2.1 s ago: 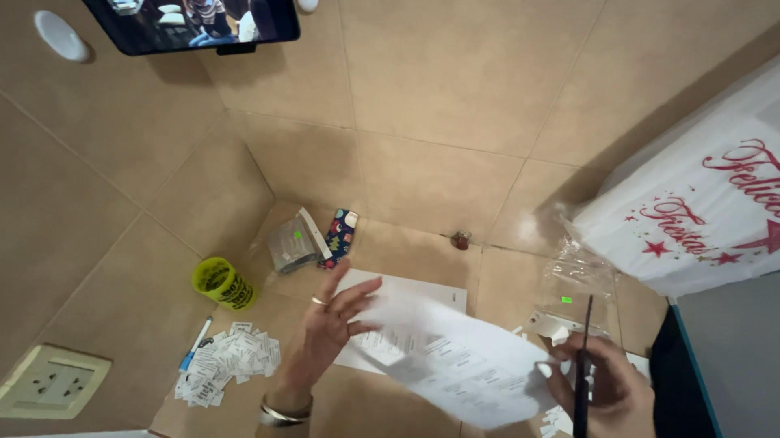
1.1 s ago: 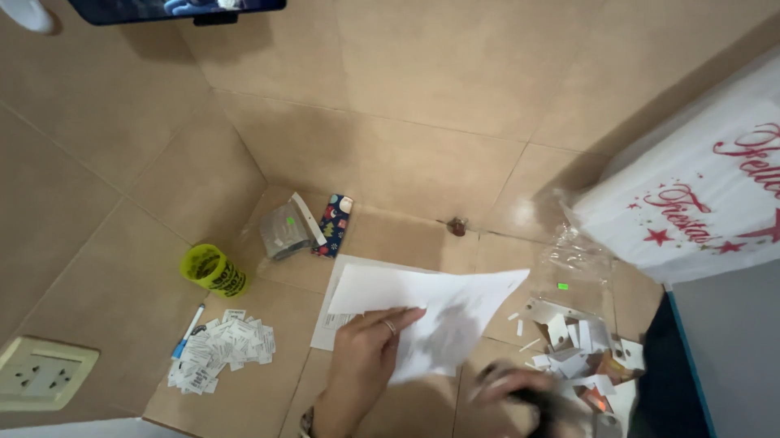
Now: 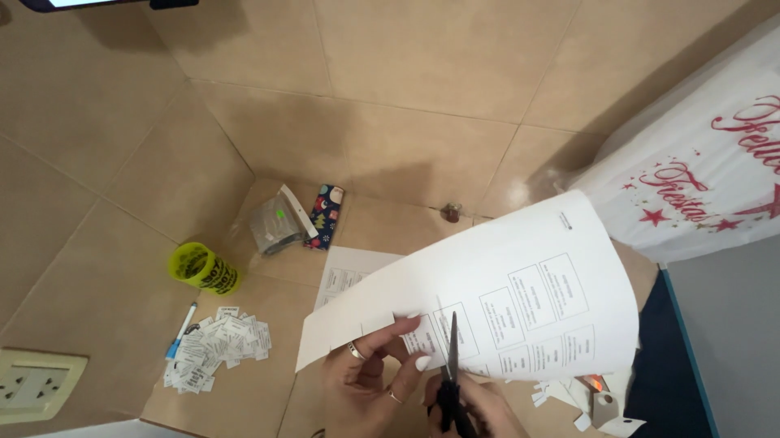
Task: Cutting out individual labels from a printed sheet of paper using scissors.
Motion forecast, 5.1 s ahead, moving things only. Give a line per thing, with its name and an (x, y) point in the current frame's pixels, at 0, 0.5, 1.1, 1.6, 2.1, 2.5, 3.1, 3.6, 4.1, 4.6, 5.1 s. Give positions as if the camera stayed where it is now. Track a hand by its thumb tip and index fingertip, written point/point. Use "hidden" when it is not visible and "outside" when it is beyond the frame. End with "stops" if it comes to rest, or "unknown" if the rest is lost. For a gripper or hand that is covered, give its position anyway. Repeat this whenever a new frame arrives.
printed label sheet: (487, 298) (481, 308) (477, 312) (470, 309) (465, 308) (458, 302) (450, 297) (442, 295) (427, 299) (436, 295) (419, 287)
left hand: (427, 359)/(412, 322) (427, 365)/(415, 328) (430, 365)/(417, 330) (428, 366)/(416, 330) (424, 366)/(414, 328) (424, 366)/(414, 328) (425, 367)/(415, 328) (425, 365)/(414, 329) (425, 364)/(415, 331) (396, 324)/(405, 312) (406, 341)/(413, 338)
right hand: (428, 417)/(428, 409) (437, 418)/(434, 411) (437, 430)/(437, 410) (437, 429)/(438, 413) (438, 426)/(437, 413) (437, 423)/(437, 415) (434, 423)/(440, 417) (434, 417)/(441, 420) (430, 416)/(444, 421) (433, 415)/(433, 415) (438, 432)/(433, 422)

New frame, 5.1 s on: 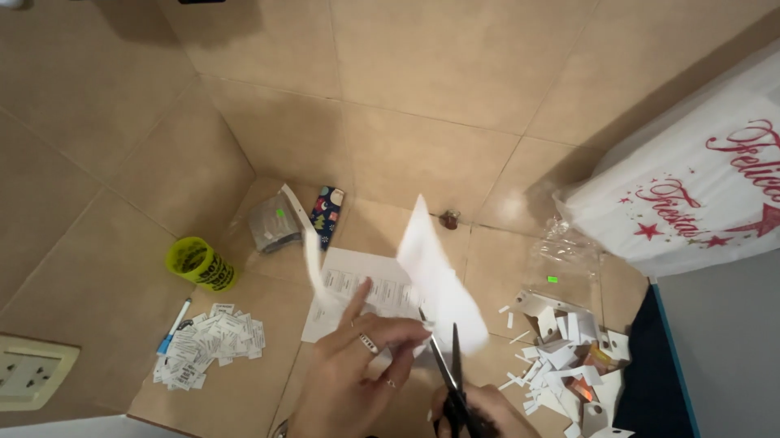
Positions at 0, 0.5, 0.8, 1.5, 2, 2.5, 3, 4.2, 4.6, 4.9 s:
black-handled scissors: (455, 389) (464, 395) (466, 395) (464, 391) (463, 389) (460, 382) (455, 366) (459, 302) (494, 340) (459, 393)
printed label sheet: (427, 286) (447, 300) (450, 303) (448, 302) (446, 300) (440, 296) (428, 284) (410, 406) stops
small paper label: hidden hidden hidden hidden hidden hidden hidden (407, 302) (419, 335) (428, 341)
left hand: (412, 338)/(420, 334) (410, 366)/(432, 362) (416, 370)/(436, 364) (415, 368)/(437, 362) (416, 368)/(437, 360) (412, 362)/(436, 357) (414, 342)/(430, 332) (409, 308)/(409, 293) (420, 335)/(420, 332) (431, 351)/(424, 325)
right hand: (436, 431)/(431, 422) outside/(448, 423) (448, 437)/(447, 420) (447, 436)/(447, 418) (449, 427)/(449, 421) (445, 426)/(452, 420) (442, 411)/(448, 405) (425, 317)/(440, 301) (453, 363)/(459, 343) (445, 411)/(437, 405)

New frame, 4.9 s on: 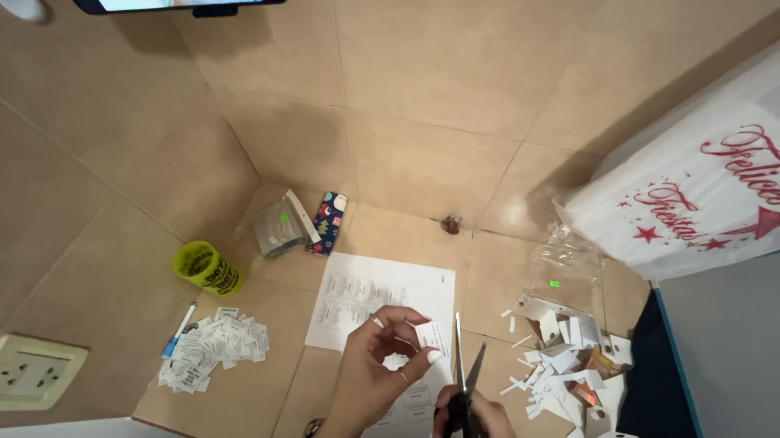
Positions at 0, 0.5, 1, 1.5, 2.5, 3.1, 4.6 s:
black-handled scissors: (462, 392) (460, 392) (462, 392) (463, 392) (463, 391) (464, 390) (537, 388)
small paper label: (430, 338) (442, 344) (446, 345) (446, 345) (447, 345) (448, 344) (538, 349)
left hand: (433, 348)/(426, 322) (446, 357)/(436, 326) (447, 357)/(437, 326) (446, 356)/(437, 327) (448, 357)/(440, 327) (451, 355)/(442, 326) (537, 357)/(537, 341)
right hand: (447, 409)/(439, 404) (442, 426)/(446, 418) (443, 422)/(449, 419) (442, 423)/(449, 417) (442, 421)/(450, 421) (445, 421)/(453, 422) (520, 396)/(516, 395)

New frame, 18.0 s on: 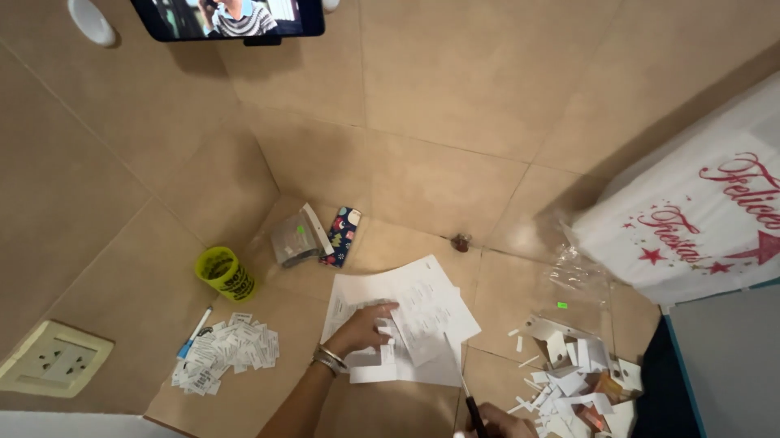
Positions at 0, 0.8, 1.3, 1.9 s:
black-handled scissors: hidden (551, 372) (544, 378) (491, 406)
L-shaped paper piece with label: (383, 367) (439, 358) (416, 357) (424, 370)
left hand: (390, 339)/(396, 313) (442, 358)/(392, 287) (456, 365)/(428, 307) (467, 376)/(439, 306)

